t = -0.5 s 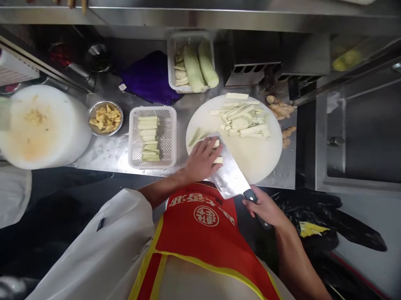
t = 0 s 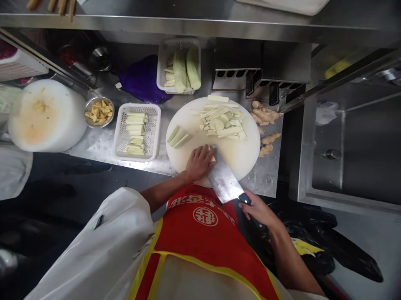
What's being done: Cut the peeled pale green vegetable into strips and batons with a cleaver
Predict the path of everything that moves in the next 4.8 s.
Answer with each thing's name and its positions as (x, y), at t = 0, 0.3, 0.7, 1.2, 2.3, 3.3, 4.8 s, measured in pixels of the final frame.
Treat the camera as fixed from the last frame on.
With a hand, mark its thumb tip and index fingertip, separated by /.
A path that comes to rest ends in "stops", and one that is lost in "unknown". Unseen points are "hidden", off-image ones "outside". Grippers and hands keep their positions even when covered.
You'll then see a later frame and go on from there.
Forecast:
steel cleaver with black handle: (225, 180) (204, 150) (203, 150) (232, 180) (241, 178) (243, 177) (243, 174)
bunch of pale green vegetable batons: (212, 156) (190, 128) (192, 127) (188, 120) stops
bunch of thick pale green vegetable strips: (179, 137) (179, 137) (179, 137) (180, 137) (210, 163) (210, 157) (212, 158)
left hand: (215, 163)/(213, 150) (195, 132)/(193, 118) (193, 132)/(200, 126) (183, 129)/(178, 117) (206, 163)/(206, 159) (206, 154)/(202, 148) (211, 166)/(211, 163)
right hand: (237, 205)/(240, 200) (216, 177)/(219, 171) (215, 178)/(219, 173) (238, 216)/(244, 216) (252, 213)/(252, 208) (257, 214)/(259, 211) (254, 210)/(258, 208)

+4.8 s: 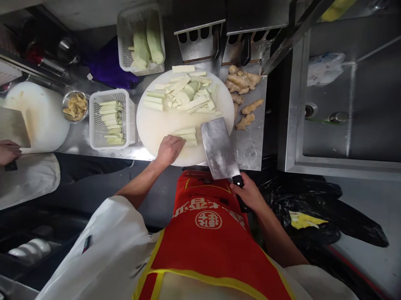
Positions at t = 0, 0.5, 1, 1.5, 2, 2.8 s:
steel cleaver with black handle: (219, 149) (210, 141) (207, 142) (200, 142) (199, 152) (187, 152)
left hand: (183, 144)/(186, 142) (197, 147)/(190, 127) (198, 148)/(190, 127) (196, 148)/(190, 126) (189, 147)/(181, 127) (187, 146)/(183, 129)
right hand: (230, 183)/(235, 182) (215, 176)/(220, 175) (213, 176)/(218, 176) (206, 174)/(212, 173) (205, 181)/(209, 179) (196, 177)/(199, 175)

